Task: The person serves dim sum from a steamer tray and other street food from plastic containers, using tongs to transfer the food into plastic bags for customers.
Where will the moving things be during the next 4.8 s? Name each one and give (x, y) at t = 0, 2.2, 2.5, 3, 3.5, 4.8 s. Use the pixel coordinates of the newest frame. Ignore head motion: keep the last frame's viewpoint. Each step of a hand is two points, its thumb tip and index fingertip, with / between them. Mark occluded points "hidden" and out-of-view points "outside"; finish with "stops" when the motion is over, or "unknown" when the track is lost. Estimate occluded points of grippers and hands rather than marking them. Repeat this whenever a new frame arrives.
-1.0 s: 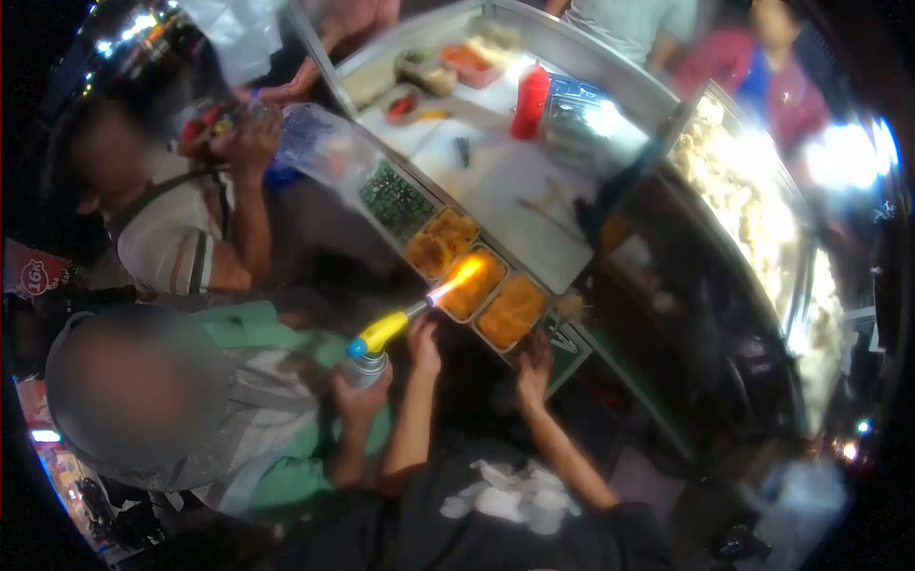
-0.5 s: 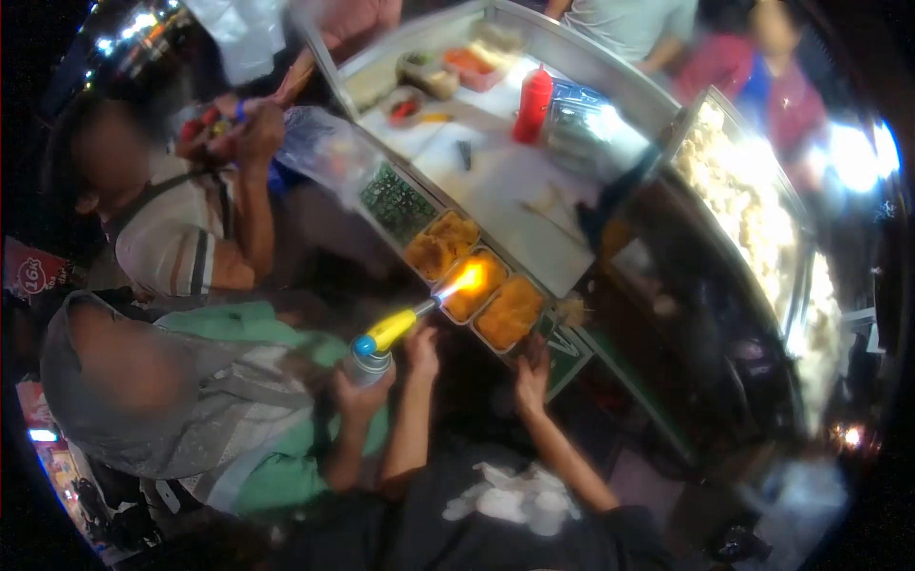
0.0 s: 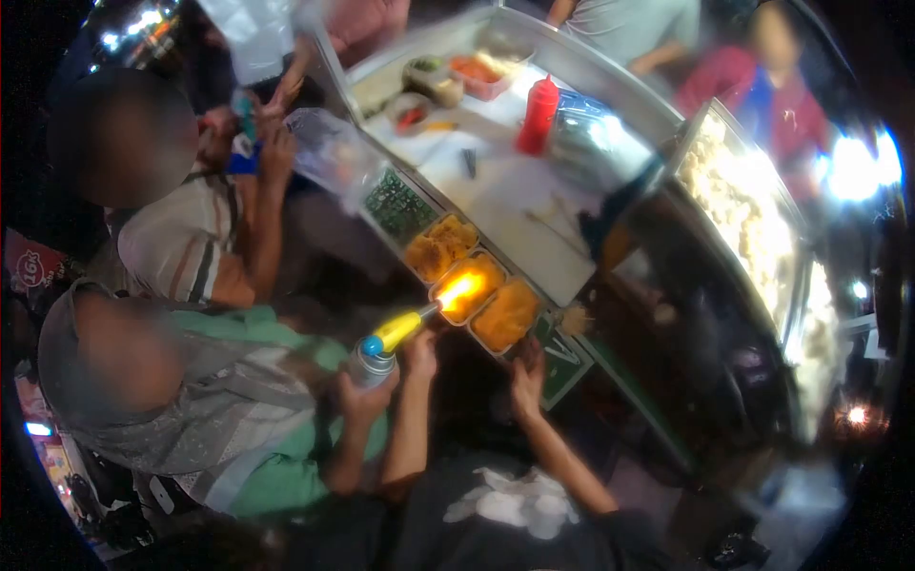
metal tongs: (532, 347) (510, 312) (510, 312) (578, 404) (584, 419) (642, 404)
foil tray of sauced dim sum: (505, 315) (484, 282) (482, 281) (441, 246) stops
foil tray of sauced dim sum: hidden (450, 251) (423, 224) stops
right hand: (519, 360)/(534, 337) (499, 323)/(513, 303) (501, 327)/(511, 305) (570, 436)/(573, 415) (567, 432)/(574, 420) (612, 421)/(623, 406)

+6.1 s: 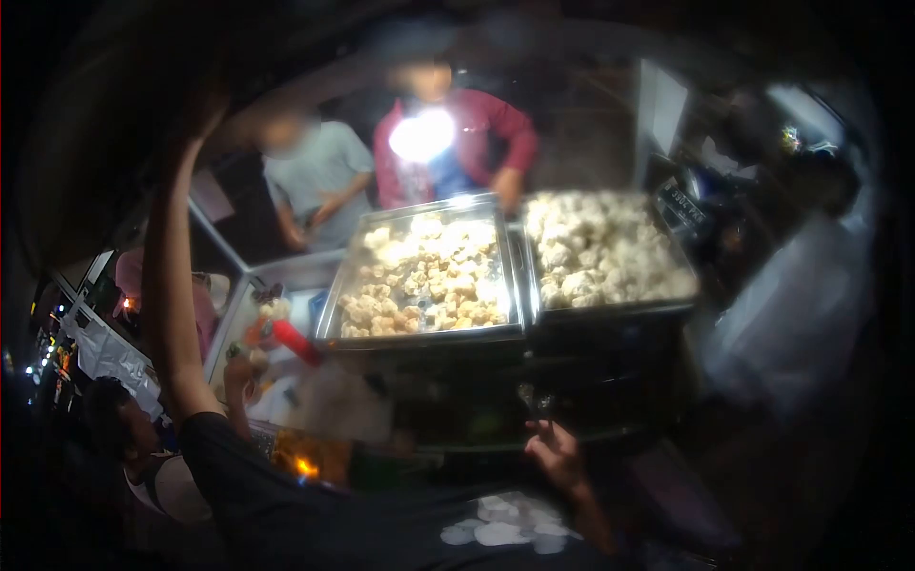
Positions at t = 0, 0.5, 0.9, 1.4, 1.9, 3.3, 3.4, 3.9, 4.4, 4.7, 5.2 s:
metal tongs: (538, 407) (552, 407) (552, 409) (587, 406) (651, 389) (601, 210) (608, 208) (562, 217) (614, 169) (620, 217) (606, 223)
clear plastic clamshell container: hidden hidden (159, 115) (388, 376) (585, 405) (461, 262) (462, 257) (547, 246) (509, 245) (476, 232) (477, 236)
left hand: (227, 72)/(227, 49) (197, 56)/(182, 46) (160, 102)/(148, 92) (352, 367)/(355, 350) (545, 418)/(542, 385) (412, 264)/(424, 245) (417, 257)/(426, 239) (499, 224)/(518, 224) (454, 229)/(485, 219) (424, 229)/(454, 215) (410, 230)/(449, 213)
right hand: (535, 440)/(532, 426) (547, 440)/(544, 424) (548, 439)/(543, 424) (573, 447)/(570, 430) (627, 424)/(632, 403) (610, 222)/(610, 213) (620, 218)/(621, 208) (591, 230)/(592, 209) (627, 196)/(630, 171) (632, 225)/(636, 213) (620, 240)/(620, 242)

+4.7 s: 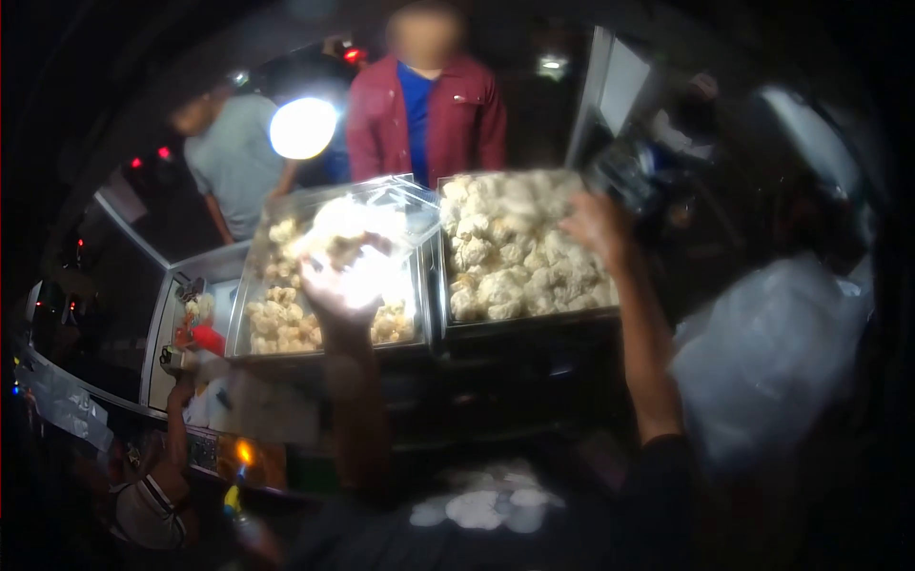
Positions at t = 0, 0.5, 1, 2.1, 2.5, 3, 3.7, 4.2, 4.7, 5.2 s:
metal tongs: (550, 211) (534, 216) (534, 216) (451, 257) (465, 283) (444, 258) (570, 239) (604, 261) (610, 260) (611, 250)
clear plastic clamshell container: (369, 243) (369, 248) (367, 269) (431, 281) (426, 281) (412, 277) (344, 259) (364, 259) (373, 264) (393, 264)
left hand: (306, 246)/(344, 223) (291, 250)/(336, 223) (305, 261)/(350, 241) (364, 270)/(406, 243) (354, 273)/(392, 245) (350, 267)/(386, 244) (276, 281)/(300, 261) (299, 270)/(321, 256) (313, 265)/(341, 243) (328, 260)/(359, 232)
right hand: (565, 223)/(572, 207) (550, 237)/(550, 238) (571, 225)/(560, 211) (514, 269)/(477, 237) (513, 294)/(488, 255) (491, 262)/(477, 251) (589, 254)/(595, 227) (636, 265)/(637, 262) (632, 255)/(633, 251) (612, 229)/(601, 222)

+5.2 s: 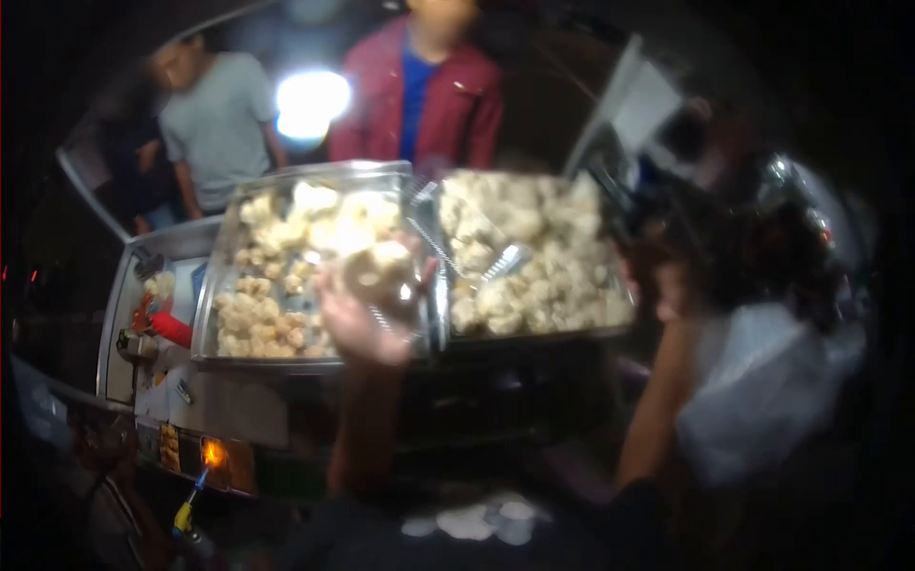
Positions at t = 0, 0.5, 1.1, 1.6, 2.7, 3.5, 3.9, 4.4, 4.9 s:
metal tongs: (629, 278) (468, 301) (610, 294) (606, 297) (607, 297) (545, 304) (528, 334) (555, 318) (530, 319)
clear plastic clamshell container: (407, 274) (445, 264) (367, 264) (411, 268) (453, 273) (492, 280) (484, 288) (487, 286) (467, 290)
left hand: (328, 263)/(371, 233) (375, 261)/(425, 228) (311, 268)/(346, 232) (340, 263)/(390, 220) (387, 253)/(449, 225) (416, 265)/(466, 242) (418, 260)/(476, 245) (406, 272)/(472, 247) (400, 268)/(460, 248)
right hand: (634, 258)/(621, 248) (521, 312)/(507, 287) (637, 302)/(642, 284) (628, 315)/(630, 299) (642, 313)/(640, 308) (594, 324)/(600, 302) (593, 344)/(577, 323) (614, 326)/(591, 304) (604, 317)/(584, 304)

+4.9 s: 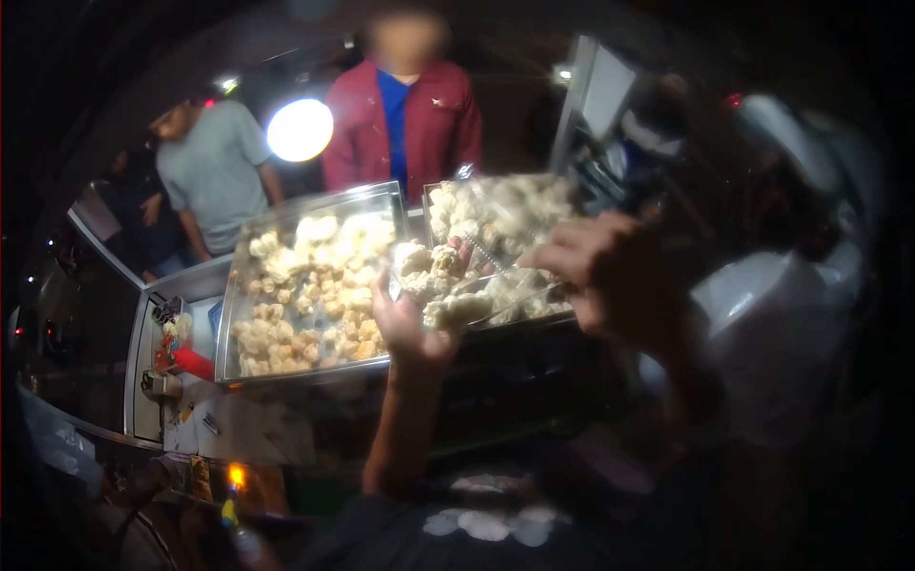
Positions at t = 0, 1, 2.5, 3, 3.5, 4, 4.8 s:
metal tongs: (500, 288) (384, 236) (296, 345) (287, 376) (295, 379) hidden hidden
clear plastic clamshell container: (450, 278) (251, 386) (276, 379) (259, 391) (275, 412) (304, 438) (336, 500)
left hand: (388, 266)/(440, 243) (211, 405)/(217, 372) (240, 391)/(251, 350) (232, 403)/(238, 359) (240, 433)/(240, 394) (279, 464)/(275, 431) (308, 510)/(314, 487)
right hand: (569, 277)/(546, 267) (413, 223)/(401, 201) (342, 328)/(324, 315) (327, 361)/(311, 349) (325, 386)/(313, 379) (306, 366)/(285, 333) (290, 438)/(285, 425)

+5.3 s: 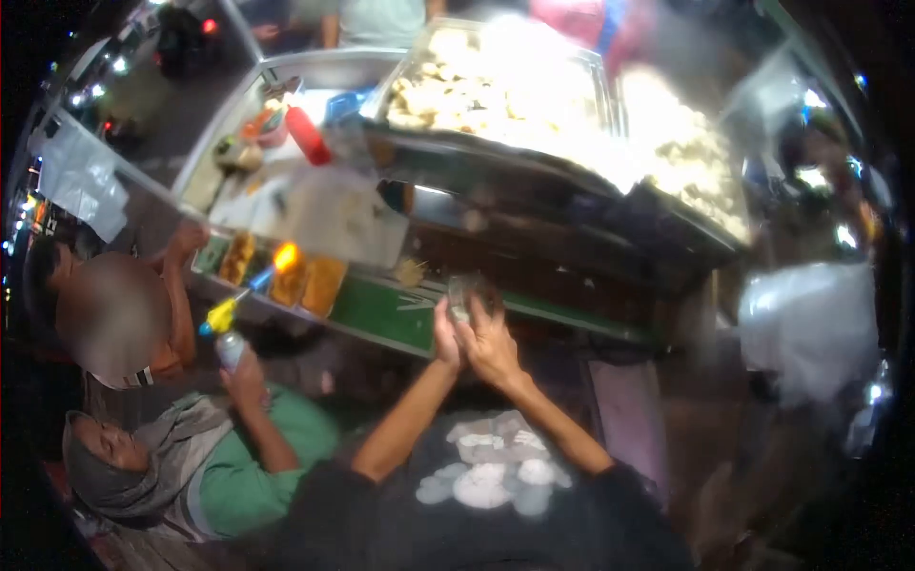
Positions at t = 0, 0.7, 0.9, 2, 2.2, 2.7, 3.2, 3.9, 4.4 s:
clear plastic clamshell container: (466, 300) (408, 346) (401, 335) (393, 335) (393, 335) (389, 328) (369, 331) (386, 332) (388, 333)
small metal stapler: (416, 300) (416, 300) (416, 300) (416, 300) (416, 300) (409, 309) (402, 319) (417, 367) (422, 369)
left hand: (440, 300)/(467, 289) (391, 348)/(409, 337) (388, 348)/(400, 341) (409, 355)/(405, 354) (410, 356)/(406, 353) (400, 348)/(396, 346) (376, 353)/(373, 351) (391, 352)/(387, 351) (398, 354)/(392, 352)
right hand: (460, 326)/(471, 290) (421, 372)/(400, 334) (415, 363)/(390, 329) (408, 367)/(378, 339) (407, 369)/(381, 339) (395, 297)/(377, 285) (393, 330)/(393, 319) (415, 363)/(414, 365) (421, 362)/(419, 366)

